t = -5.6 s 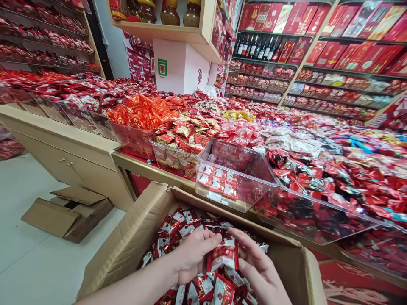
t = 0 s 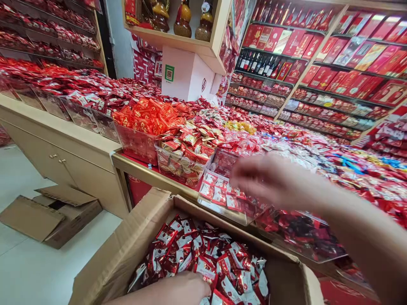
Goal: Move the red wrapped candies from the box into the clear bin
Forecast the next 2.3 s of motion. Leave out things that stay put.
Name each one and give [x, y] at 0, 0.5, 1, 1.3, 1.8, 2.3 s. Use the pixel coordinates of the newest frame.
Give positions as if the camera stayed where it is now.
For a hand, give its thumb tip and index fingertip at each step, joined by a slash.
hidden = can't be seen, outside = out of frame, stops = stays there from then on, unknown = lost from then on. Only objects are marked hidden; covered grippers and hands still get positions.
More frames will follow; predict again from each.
red and white wrapped candy: hidden hidden [223, 268] [224, 261] [225, 255] [224, 262]
right hand: [232, 194]/[228, 198] [234, 296]/[223, 278] [230, 273]/[229, 262] [230, 263]/[231, 274] [234, 260]/[227, 256] [230, 265]/[226, 259]

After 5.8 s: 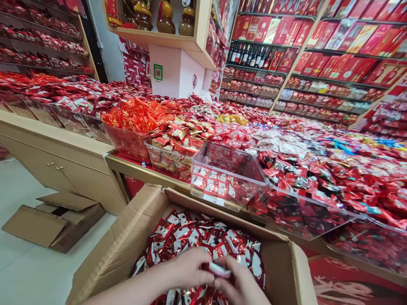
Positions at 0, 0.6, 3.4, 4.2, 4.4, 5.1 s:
red and white wrapped candy: [219, 270] [223, 246] hidden hidden hidden hidden
left hand: [215, 285]/[209, 278] [222, 246]/[218, 243] [202, 288]/[202, 284] [198, 250]/[203, 249] [200, 243]/[202, 243] [202, 230]/[202, 231]
right hand: [214, 283]/[213, 267] [231, 252]/[230, 245] [204, 167]/[207, 166] [212, 255]/[212, 258] [217, 245]/[213, 241] [216, 235]/[215, 243]

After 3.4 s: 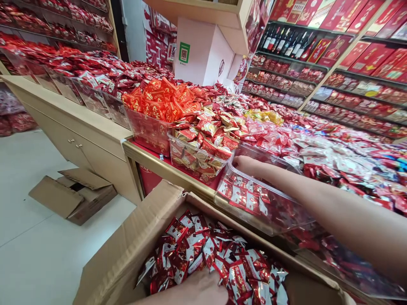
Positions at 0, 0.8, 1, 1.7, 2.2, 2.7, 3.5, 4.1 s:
left hand: outside [215, 264]/[220, 263] [218, 258]/[221, 258] [228, 250]/[226, 249] [223, 256]/[225, 254] outside/[229, 289] [238, 250]/[238, 255] [232, 239]/[231, 251]
right hand: [229, 169]/[232, 168] [237, 281]/[235, 284] [240, 267]/[235, 260] [246, 261]/[242, 269] outside/[225, 288] outside [246, 266]/[242, 256] [256, 264]/[258, 275]

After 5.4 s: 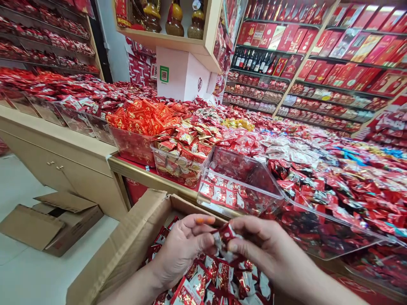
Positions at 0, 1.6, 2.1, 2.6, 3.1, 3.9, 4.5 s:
red and white wrapped candy: hidden hidden hidden hidden [222, 254] [224, 252] [225, 243]
left hand: [214, 236]/[212, 224] [223, 285]/[231, 279] [215, 286]/[223, 280] unknown
right hand: [232, 237]/[229, 237] [217, 173]/[219, 172] unknown

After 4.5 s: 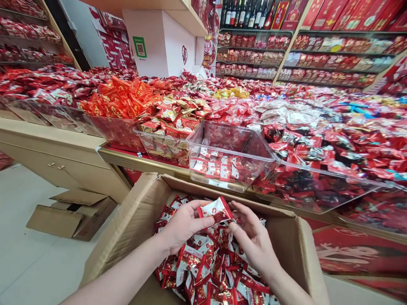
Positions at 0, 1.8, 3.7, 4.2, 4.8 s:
left hand: [217, 222]/[215, 206] [223, 264]/[234, 261] unknown

